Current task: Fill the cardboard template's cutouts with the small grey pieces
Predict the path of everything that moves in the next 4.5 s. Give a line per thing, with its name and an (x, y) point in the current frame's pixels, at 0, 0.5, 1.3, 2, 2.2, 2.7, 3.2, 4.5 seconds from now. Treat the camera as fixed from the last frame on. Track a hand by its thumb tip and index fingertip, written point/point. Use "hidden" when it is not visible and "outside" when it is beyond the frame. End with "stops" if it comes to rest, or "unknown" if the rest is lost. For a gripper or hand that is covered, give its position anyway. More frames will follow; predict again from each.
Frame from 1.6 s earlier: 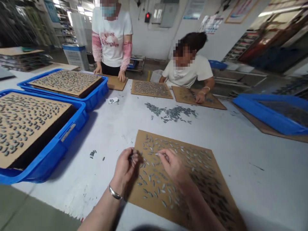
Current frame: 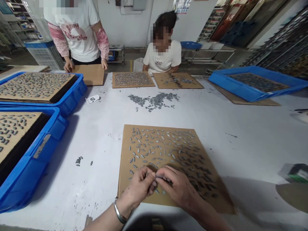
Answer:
handful of small grey pieces: (140, 173) (133, 168) (132, 163) (137, 170) (122, 159) (119, 157) (117, 156) (114, 152)
left hand: (156, 171)/(153, 179) (137, 155)/(136, 157) (133, 153)/(138, 154) (139, 156)/(143, 161) (122, 150)/(124, 152) (119, 149)/(119, 150) (116, 148)/(115, 150) (113, 147)/(114, 143)
right hand: (160, 176)/(158, 180) (153, 150)/(151, 151) (153, 155)/(151, 157) (147, 153)/(145, 156) (139, 146)/(140, 151) (138, 145)/(138, 147) (139, 156)/(140, 160) (159, 157)/(158, 161)

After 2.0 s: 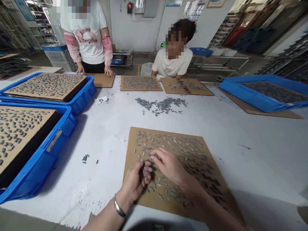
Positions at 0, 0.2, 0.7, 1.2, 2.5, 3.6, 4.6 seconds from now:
handful of small grey pieces: (142, 172) (128, 160) (124, 158) (122, 156) (120, 152) (117, 151) hidden
left hand: (144, 159)/(149, 164) (128, 151)/(130, 153) (125, 149)/(124, 150) (122, 149)/(121, 150) (119, 147)/(120, 144) (117, 143)/(118, 145) (131, 162)/(134, 162)
right hand: (153, 157)/(151, 160) (145, 149)/(145, 153) (143, 147)/(143, 150) (144, 159)/(144, 162) (164, 162)/(163, 165) (146, 166)/(145, 172) (142, 159)/(138, 160)

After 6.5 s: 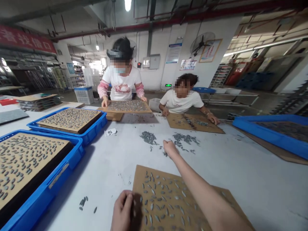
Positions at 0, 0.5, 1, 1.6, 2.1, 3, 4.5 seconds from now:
handful of small grey pieces: hidden hidden hidden (128, 206) (132, 212) (136, 212) (142, 220)
left hand: (134, 191)/(134, 198) (136, 200)/(139, 197) unknown
right hand: (158, 141)/(160, 142) (127, 206)/(128, 208) (136, 215)/(137, 221) (163, 187)/(160, 187) (161, 187)/(158, 187) (170, 204)/(166, 205) (173, 221)/(168, 222)

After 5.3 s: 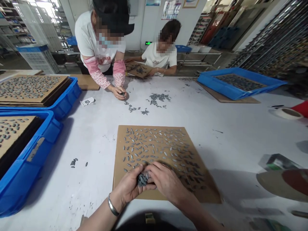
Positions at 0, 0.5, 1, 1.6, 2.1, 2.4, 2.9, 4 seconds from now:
handful of small grey pieces: (142, 180) (143, 176) (139, 173) (126, 164) (128, 164) (129, 165) (129, 165) (142, 179)
left hand: (144, 164)/(149, 170) (144, 163)/(150, 168) (139, 160)/(146, 163) (128, 154)/(132, 153) (130, 155)/(134, 154) (131, 155)/(136, 154) (130, 155)/(135, 155) (143, 165)/(146, 169)
right hand: (152, 171)/(147, 175) (151, 168)/(149, 172) (156, 155)/(153, 157) (153, 148)/(151, 150) (156, 149)/(155, 152) (156, 148)/(155, 152) (156, 144)/(155, 147) (145, 178)/(141, 180)

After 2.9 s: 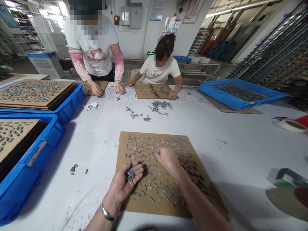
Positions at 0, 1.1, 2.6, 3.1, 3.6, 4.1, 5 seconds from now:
handful of small grey pieces: (130, 174) (144, 190) (138, 179) (135, 178) (143, 190) (142, 194) (146, 192)
left hand: (132, 163)/(137, 163) (146, 174)/(149, 178) (138, 164)/(146, 170) (136, 164)/(143, 169) (143, 169)/(148, 177) (144, 172)/(151, 180) (154, 181)/(149, 186)
right hand: (158, 152)/(157, 156) (148, 189)/(144, 191) (161, 165)/(159, 168) (155, 163)/(154, 165) (145, 186)/(142, 183) (144, 186)/(143, 188) (156, 183)/(151, 185)

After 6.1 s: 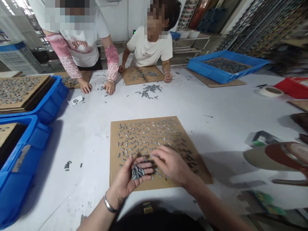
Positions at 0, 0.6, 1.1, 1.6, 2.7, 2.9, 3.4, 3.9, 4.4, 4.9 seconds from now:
handful of small grey pieces: (137, 172) (136, 176) (134, 172) (133, 170) (132, 169) (133, 169) (131, 170) (133, 170) (127, 166) (100, 156)
left hand: (133, 154)/(145, 160) (135, 156)/(146, 163) (132, 154)/(142, 162) (130, 153)/(139, 160) (131, 154)/(139, 158) (130, 154)/(139, 159) (128, 152)/(135, 157) (132, 156)/(135, 159) (126, 154)/(127, 156) (99, 150)/(99, 146)
right hand: (154, 155)/(151, 157) (140, 168)/(137, 172) (154, 135)/(151, 136) (152, 128)/(151, 130) (154, 126)/(154, 130) (156, 128)/(155, 131) (134, 163)/(131, 164) (135, 160)/(132, 165) (140, 148)/(137, 149) (135, 145)/(133, 147)

